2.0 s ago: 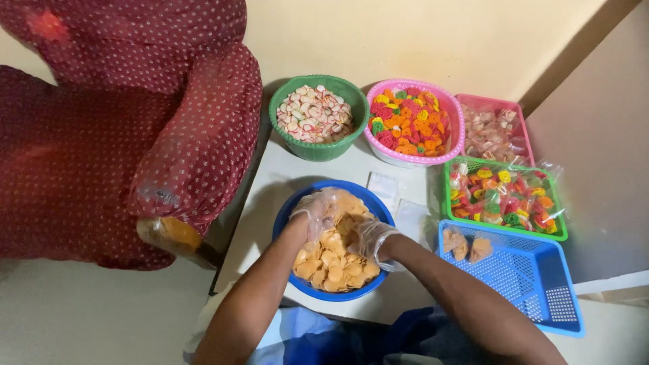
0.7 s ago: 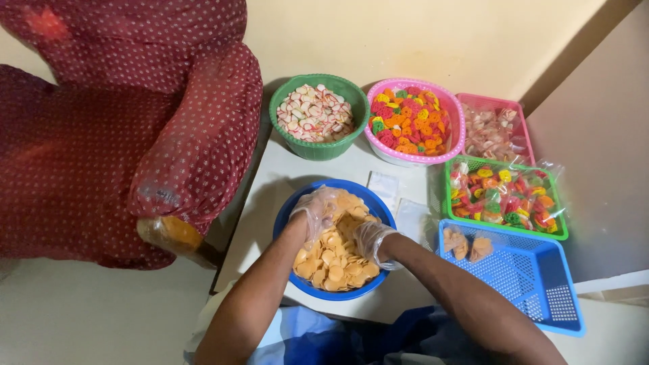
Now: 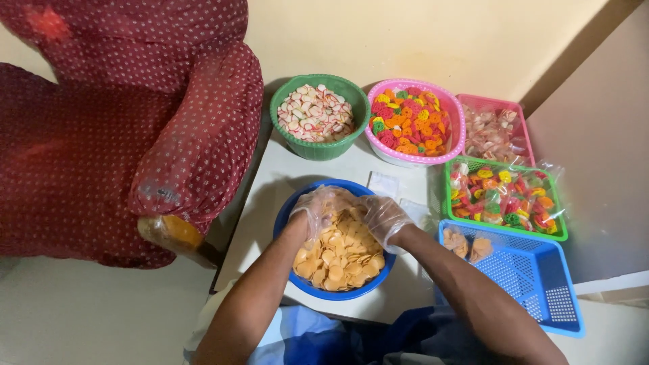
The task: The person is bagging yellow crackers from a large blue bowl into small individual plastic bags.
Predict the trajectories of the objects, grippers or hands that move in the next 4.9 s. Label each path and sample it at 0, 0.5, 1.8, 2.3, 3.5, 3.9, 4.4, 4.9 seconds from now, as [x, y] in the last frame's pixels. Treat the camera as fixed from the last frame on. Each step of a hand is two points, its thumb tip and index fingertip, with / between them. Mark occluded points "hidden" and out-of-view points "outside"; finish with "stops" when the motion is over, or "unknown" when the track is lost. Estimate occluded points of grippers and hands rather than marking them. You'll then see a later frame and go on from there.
left hand: [334, 191]/[329, 200] [331, 197]/[332, 209] [320, 182]/[325, 196] [323, 182]/[324, 192] [325, 187]/[327, 202] [332, 193]/[330, 207] [340, 202]/[330, 204] [337, 200]/[333, 207]
right hand: [360, 214]/[355, 205] [357, 200]/[353, 196] [347, 243]/[352, 228] [343, 252]/[341, 245] [368, 186]/[367, 175] [354, 197]/[351, 190] [354, 196]/[355, 183] [356, 207]/[351, 187]

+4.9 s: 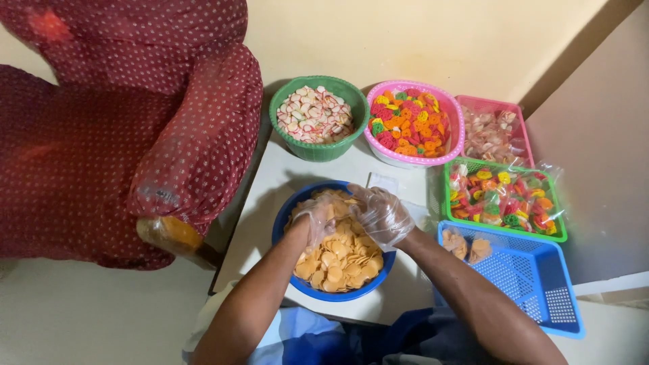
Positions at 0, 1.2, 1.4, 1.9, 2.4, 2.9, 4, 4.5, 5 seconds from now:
small clear plastic bag of yellow crackers: [339, 209] [339, 214] [339, 214] [345, 221] [335, 209] [334, 208] [336, 209] [332, 207] [328, 208]
left hand: [335, 201]/[332, 208] [330, 204]/[334, 213] [334, 202]/[337, 214] [354, 190]/[347, 206] [328, 183]/[338, 201] [329, 183]/[330, 194] [319, 183]/[334, 202] [311, 180]/[331, 194] [308, 180]/[331, 195]
right hand: [354, 208]/[350, 188] [356, 204]/[351, 194] [358, 210]/[354, 207] [352, 206]/[353, 208] [370, 184]/[365, 175] [352, 202]/[352, 201] [336, 222]/[332, 205] [347, 235]/[357, 227] [333, 256]/[347, 249]

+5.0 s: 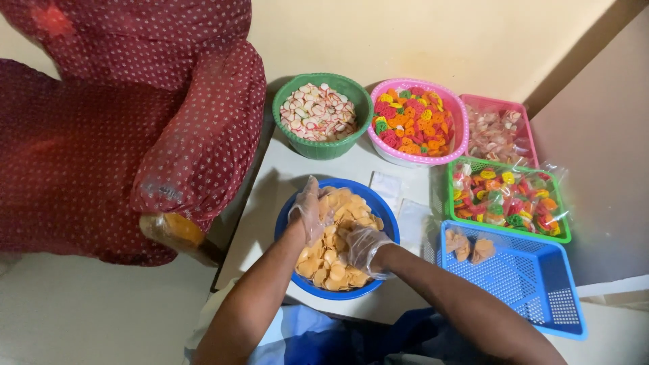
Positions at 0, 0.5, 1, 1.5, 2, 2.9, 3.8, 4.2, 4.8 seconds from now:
left hand: [311, 178]/[335, 193] [315, 178]/[329, 194] [315, 175]/[330, 192] [322, 187]/[326, 202] [332, 189]/[334, 209] [335, 180]/[333, 196] [310, 174]/[325, 196] [311, 176]/[325, 197] [312, 179]/[327, 198]
right hand: [336, 254]/[350, 247] [337, 258]/[340, 251] [342, 242]/[347, 230] [362, 201]/[359, 191] [352, 217]/[342, 203] [377, 183]/[375, 175] [347, 265]/[357, 239] [350, 257]/[352, 240] [358, 212]/[364, 212]

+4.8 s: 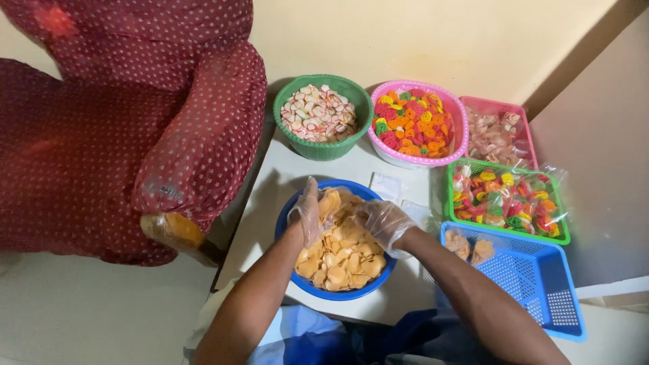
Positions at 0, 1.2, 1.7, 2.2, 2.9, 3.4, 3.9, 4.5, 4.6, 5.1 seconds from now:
small clear plastic bag of yellow crackers: [331, 205] [344, 215] [346, 212] [345, 213] [353, 219] [350, 217] [362, 206] [454, 221] [478, 230] [532, 270]
left hand: [313, 179]/[329, 198] [348, 192]/[339, 209] [352, 190]/[354, 208] [344, 182]/[344, 198] [350, 191]/[352, 211] [345, 184]/[352, 209] [349, 179]/[370, 195] [454, 210]/[446, 199] [479, 217]/[466, 203] [555, 278]/[532, 254]
right hand: [359, 213]/[365, 213] [356, 207]/[351, 203] [359, 202]/[356, 193] [382, 181]/[379, 169] [365, 203]/[366, 212] [375, 185]/[364, 191] [355, 219]/[354, 199] [462, 218]/[457, 194] [479, 231]/[476, 213] [530, 288]/[531, 278]

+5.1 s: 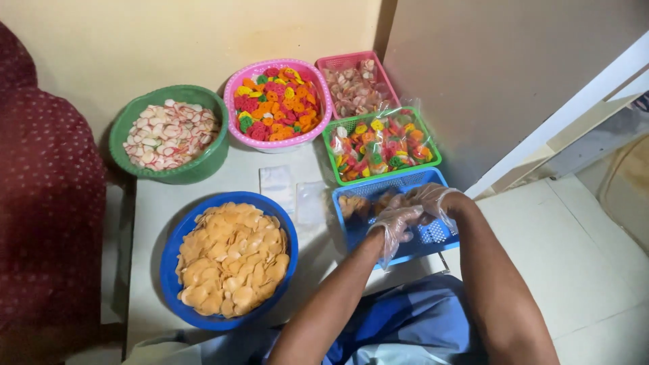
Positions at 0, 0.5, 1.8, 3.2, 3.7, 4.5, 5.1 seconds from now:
small clear plastic bag of yellow crackers: [411, 207] [406, 210] [397, 201] [411, 205] [402, 202] [388, 196] [383, 199]
left hand: [426, 208]/[407, 192] [416, 220]/[400, 200] [381, 218]/[381, 218] [390, 196]/[392, 191] [381, 205]/[381, 202] [345, 193]/[346, 190] [276, 194]/[276, 193]
right hand: [415, 223]/[414, 213] [413, 229]/[402, 211] [402, 204]/[397, 192] [405, 177]/[402, 195] [397, 179]/[399, 191] [406, 187]/[404, 188] [303, 192]/[310, 193]

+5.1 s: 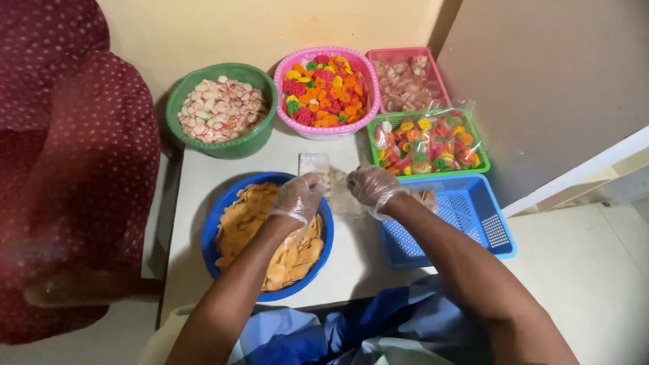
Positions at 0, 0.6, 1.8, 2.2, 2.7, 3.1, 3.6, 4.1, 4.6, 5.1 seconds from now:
empty clear plastic bag: [346, 196] [346, 185] [275, 188] [273, 189] [275, 186] [271, 189] [270, 182] [278, 189] [282, 191] [273, 195]
left hand: [324, 183]/[323, 182] [280, 185]/[275, 190] [268, 187]/[266, 182] [263, 188]/[260, 183] [279, 187]/[272, 182] [274, 186]/[272, 183] [263, 180]/[264, 183] [270, 188]/[268, 195] [276, 203]/[276, 207] [262, 190]/[266, 185]
right hand: [349, 184]/[355, 186] [342, 200]/[344, 198] [301, 161]/[283, 176] [292, 182]/[287, 183] [287, 186]/[291, 190] [264, 198]/[272, 207] [282, 183]/[291, 189] [282, 184]/[286, 184] [288, 192]/[288, 184] [279, 186]/[277, 185]

